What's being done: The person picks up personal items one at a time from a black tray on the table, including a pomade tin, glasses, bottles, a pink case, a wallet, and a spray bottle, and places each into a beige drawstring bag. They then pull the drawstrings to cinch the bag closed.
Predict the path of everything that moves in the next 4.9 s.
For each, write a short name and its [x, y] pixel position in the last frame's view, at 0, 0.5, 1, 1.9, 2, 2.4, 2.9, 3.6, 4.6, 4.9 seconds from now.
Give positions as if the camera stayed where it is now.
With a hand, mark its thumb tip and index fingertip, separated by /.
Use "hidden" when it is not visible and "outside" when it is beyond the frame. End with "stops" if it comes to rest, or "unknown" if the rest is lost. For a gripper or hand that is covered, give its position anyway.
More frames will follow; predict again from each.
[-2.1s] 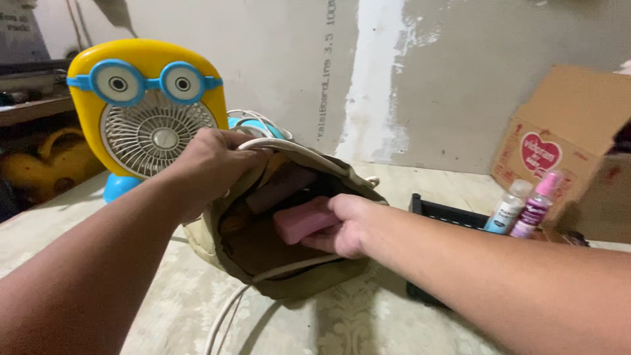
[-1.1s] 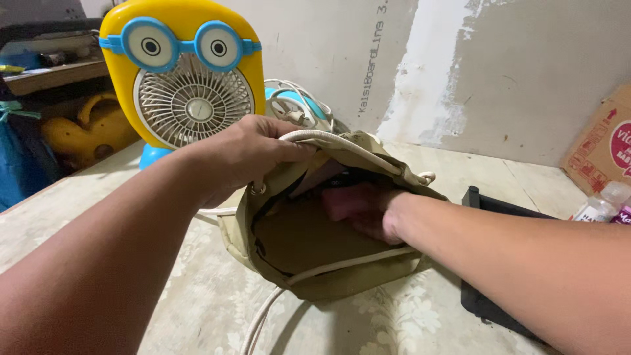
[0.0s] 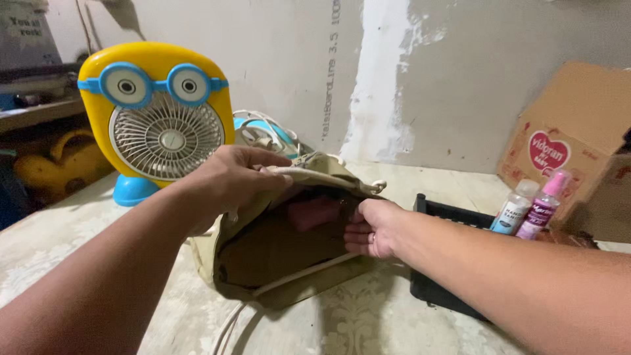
beige drawstring bag: [286, 237] [294, 230] [280, 202] [280, 202] [280, 202] [280, 202] [280, 202] [280, 202] [280, 202] [284, 235]
clear hand sanitizer bottle: [513, 209] [513, 209] [513, 209] [513, 209] [513, 209] [526, 215] [508, 192] [494, 165] [440, 147] [414, 158]
left hand: [291, 181]/[288, 168] [344, 155]/[345, 145] [437, 149]/[439, 144] [526, 210]/[524, 212] [528, 214]/[528, 216] [513, 205]/[514, 201] [515, 199]/[491, 181] [512, 163]/[517, 175] [331, 227]/[336, 161] [304, 179]/[284, 177]
right hand: [355, 217]/[349, 221] [397, 180]/[397, 183] [472, 154]/[468, 159] [558, 201]/[570, 178] [551, 202]/[563, 176] [533, 201]/[540, 186] [534, 169]/[541, 158] [564, 147]/[545, 151] [477, 144]/[461, 136] [441, 150]/[428, 144]

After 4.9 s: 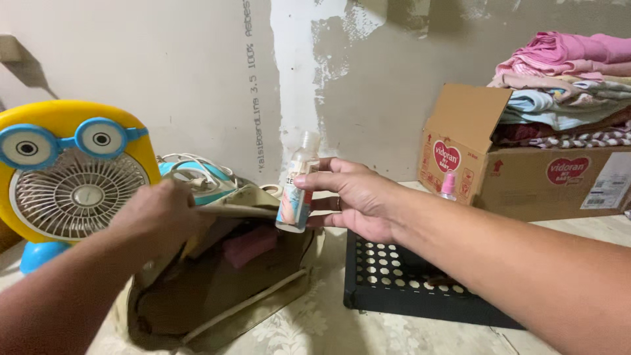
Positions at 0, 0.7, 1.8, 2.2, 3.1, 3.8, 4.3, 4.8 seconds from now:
beige drawstring bag: [217, 276] [222, 272] [230, 275] [232, 274] [217, 280] [212, 243] stops
clear hand sanitizer bottle: [298, 185] [196, 270] hidden hidden hidden hidden hidden hidden
left hand: [206, 219]/[188, 220] [171, 219]/[169, 224] [153, 230]/[160, 225] [151, 234]/[161, 230] [205, 220]/[212, 209] [286, 182]/[284, 184] [343, 158]/[343, 186] [427, 184]/[414, 178]
right hand: [296, 180]/[297, 174] [210, 245]/[206, 257] [165, 265]/[151, 269] [170, 252]/[157, 261] [247, 240]/[236, 250] [339, 147]/[357, 166] [420, 151]/[424, 170] [446, 188]/[455, 188]

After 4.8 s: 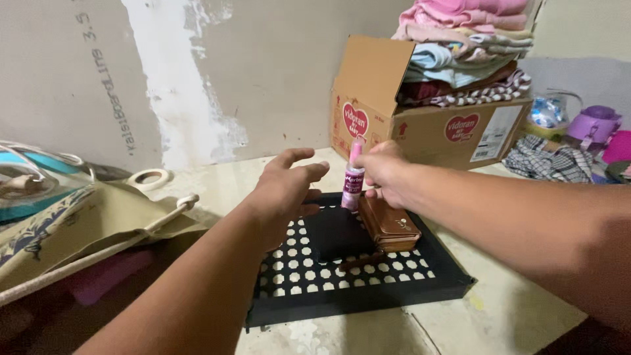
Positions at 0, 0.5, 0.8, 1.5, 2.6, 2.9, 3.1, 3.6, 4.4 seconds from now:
beige drawstring bag: [79, 261] [79, 261] [79, 261] [79, 261] [79, 261] [88, 311] [79, 296] [75, 276] [107, 292]
pink spray bottle: [353, 177] [352, 179] [346, 174] [278, 160] [194, 180] [161, 203] [145, 204] [33, 320] [66, 276]
left hand: [324, 166]/[312, 156] [323, 170]/[318, 163] [317, 171]/[312, 165] [285, 168]/[266, 160] [73, 217]/[113, 190] outside/[16, 272] outside outside outside
right hand: [352, 162]/[362, 161] [343, 175]/[349, 158] [339, 170]/[343, 159] [279, 130]/[280, 142] [187, 168]/[193, 174] [149, 190]/[160, 189] [129, 194]/[139, 196] outside/[14, 305] [61, 254]/[56, 264]

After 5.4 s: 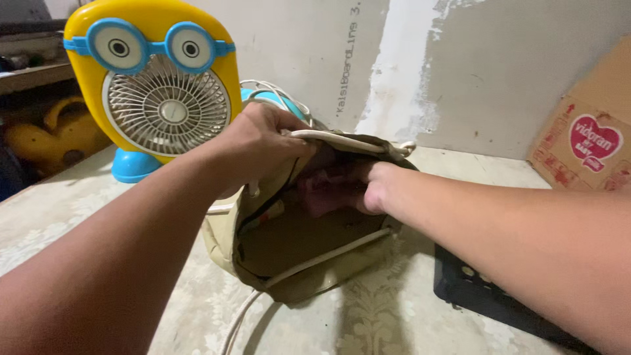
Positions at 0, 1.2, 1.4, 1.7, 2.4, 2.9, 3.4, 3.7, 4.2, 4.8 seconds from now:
beige drawstring bag: [301, 219] [301, 189] stops
black wallet: [549, 261] [549, 261] [549, 261] [549, 261] [549, 261] [554, 265] [555, 234] [556, 194] [542, 167] [497, 150]
left hand: [310, 151]/[312, 145] [425, 155]/[415, 128] [472, 142]/[465, 123] [540, 158]/[530, 150] [557, 223]/[545, 232] [552, 245]/[532, 252] [558, 225]/[554, 220] [551, 190]/[542, 192] [522, 165]/[518, 160] [362, 205]/[376, 134]
right hand: [331, 171]/[317, 167] [477, 174]/[470, 171] [529, 154]/[527, 160] [590, 166]/[581, 173] [585, 225]/[579, 226] [578, 235]/[573, 237] [606, 202]/[589, 212] outside/[606, 185] [617, 183]/[586, 155] [565, 157]/[536, 154]

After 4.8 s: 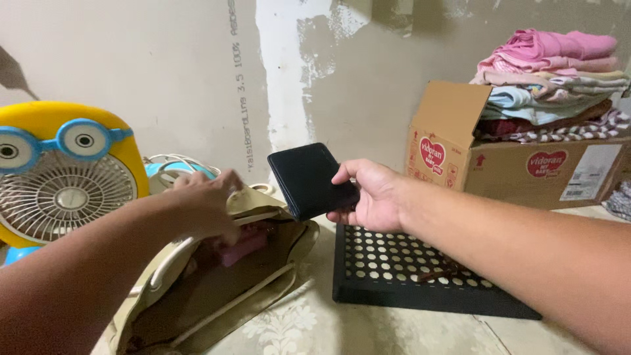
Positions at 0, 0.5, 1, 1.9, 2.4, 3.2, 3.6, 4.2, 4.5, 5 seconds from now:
beige drawstring bag: [207, 271] [199, 258] [198, 261] [200, 266] [198, 268] [198, 270] [197, 272] [212, 244] stops
black wallet: [312, 180] [292, 202] [227, 245] [159, 264] hidden hidden hidden hidden hidden hidden
left hand: [223, 242]/[232, 186] [162, 186]/[148, 189] [158, 188]/[127, 215] [125, 225]/[136, 220] [114, 236]/[130, 220] [143, 224]/[153, 214] [196, 199]/[203, 187] [286, 182]/[289, 174] [339, 173]/[339, 184] [387, 209]/[388, 206]
right hand: [334, 178]/[327, 178] [314, 192]/[309, 198] [246, 234]/[243, 243] [151, 258]/[142, 261] [137, 243]/[122, 249] [173, 240]/[152, 245] [233, 207]/[227, 213] [318, 157]/[329, 172] [390, 178]/[393, 183] [445, 228]/[454, 220]

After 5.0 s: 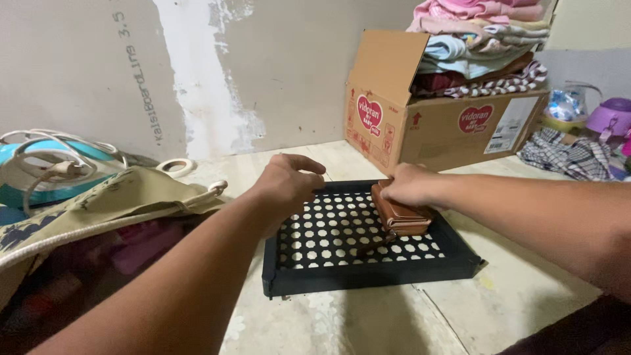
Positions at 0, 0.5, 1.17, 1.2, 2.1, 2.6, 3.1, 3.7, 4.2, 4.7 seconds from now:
beige drawstring bag: [94, 247] [94, 247] [94, 247] [94, 247] [94, 247] [94, 247] [52, 296] [39, 300] [51, 301] [62, 297]
brown leather wallet: [399, 209] [375, 208] [354, 184] [351, 183] [235, 214] [51, 288] outside outside [9, 339] [20, 339]
left hand: [320, 182]/[322, 178] [322, 193]/[324, 188] [313, 183]/[315, 185] [312, 180]/[314, 183] [224, 154]/[210, 153] [82, 255]/[81, 204] outside outside outside outside
right hand: [384, 194]/[392, 184] [367, 210]/[370, 185] [355, 166]/[352, 181] [355, 161]/[351, 178] [268, 164]/[254, 181] [204, 178]/[201, 191] [124, 225]/[130, 237] [28, 302]/[21, 312] [71, 279]/[85, 280] [81, 282]/[101, 287]

